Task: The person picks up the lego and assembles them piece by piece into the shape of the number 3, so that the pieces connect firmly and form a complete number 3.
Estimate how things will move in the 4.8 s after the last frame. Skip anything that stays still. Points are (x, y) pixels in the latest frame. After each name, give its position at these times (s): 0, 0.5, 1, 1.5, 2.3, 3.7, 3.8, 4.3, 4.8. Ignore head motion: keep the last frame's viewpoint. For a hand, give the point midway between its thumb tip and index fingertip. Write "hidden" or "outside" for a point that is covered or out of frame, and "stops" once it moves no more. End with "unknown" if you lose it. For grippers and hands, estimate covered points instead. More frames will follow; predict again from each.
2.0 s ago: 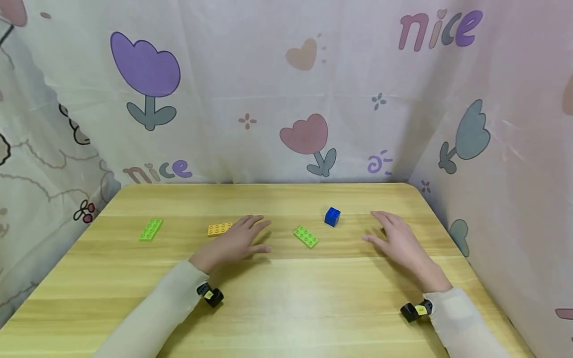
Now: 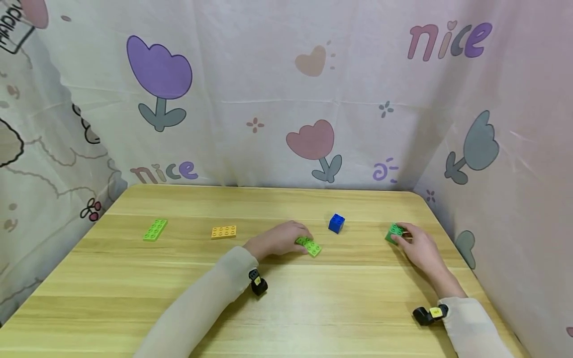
lime green flat lego plate: (309, 246) (305, 249) (298, 257) (290, 268) (282, 280) (281, 285) stops
green square lego brick: (395, 234) (394, 234) (393, 235) (393, 235) (387, 235) (358, 247) (357, 247) (346, 244) (332, 237)
left hand: (305, 248) (301, 253) (292, 262) (285, 273) (274, 285) (272, 288) stops
right hand: (393, 230) (392, 231) (391, 231) (390, 232) (384, 233) (354, 247) (352, 246) (340, 242) (325, 237)

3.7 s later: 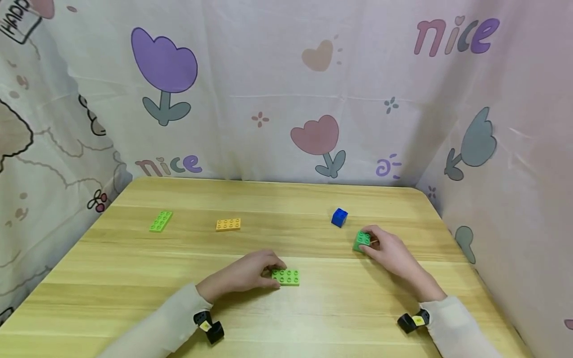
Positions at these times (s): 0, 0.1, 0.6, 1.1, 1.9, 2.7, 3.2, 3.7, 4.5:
green square lego brick: (362, 242) (360, 241) (350, 237) (336, 231) (319, 240) (306, 257) (299, 265) (296, 269) (294, 271)
right hand: (357, 241) (356, 241) (344, 236) (329, 231) (311, 241) (297, 258) (290, 268) (287, 273) (286, 276)

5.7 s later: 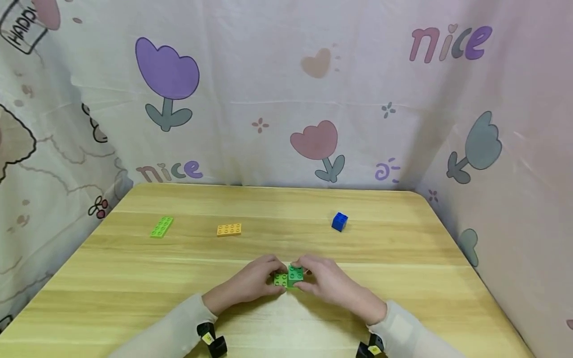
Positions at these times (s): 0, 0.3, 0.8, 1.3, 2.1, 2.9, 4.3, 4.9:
left hand: (280, 285) (281, 286) (280, 286) (281, 286) (278, 281) (260, 254) (224, 230) (225, 236)

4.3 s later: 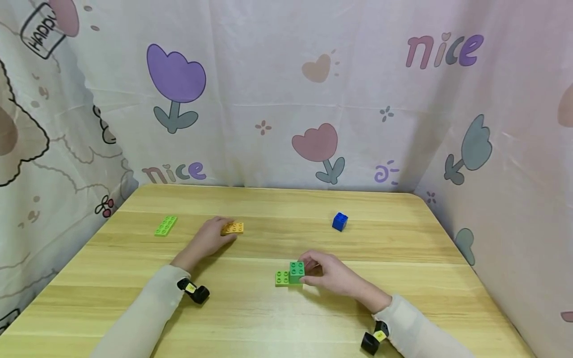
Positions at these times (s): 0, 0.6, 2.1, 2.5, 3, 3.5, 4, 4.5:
yellow flat lego plate: (233, 228) (233, 232) (253, 236) (262, 240) (273, 249) (281, 257) (289, 262) (290, 264)
left hand: (228, 229) (228, 234) (251, 239) (261, 244) (273, 253) (282, 261) (291, 267) (292, 269)

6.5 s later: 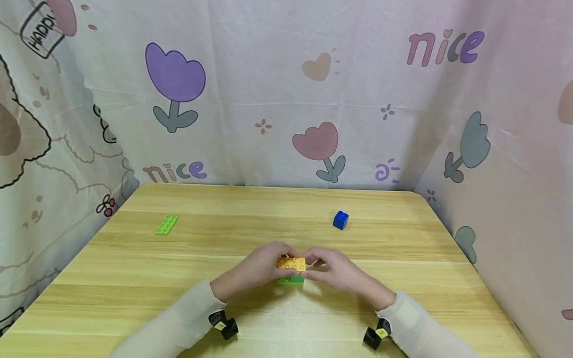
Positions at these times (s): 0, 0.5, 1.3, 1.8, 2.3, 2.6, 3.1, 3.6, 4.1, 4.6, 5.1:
right hand: (294, 271) (295, 274) (296, 275) (296, 274) (297, 273) (297, 273) (302, 264) (312, 250) (321, 239) (327, 234) (332, 231)

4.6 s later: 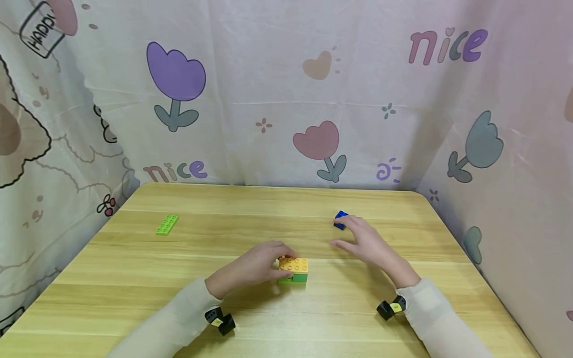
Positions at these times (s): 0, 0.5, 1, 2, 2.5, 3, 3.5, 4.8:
blue square lego brick: (340, 220) (340, 220) (340, 220) (340, 220) (340, 221) (339, 221) (338, 221) (330, 227)
right hand: (329, 233) (333, 231) (337, 222) (335, 214) (333, 216) (332, 218) (331, 218) (324, 223)

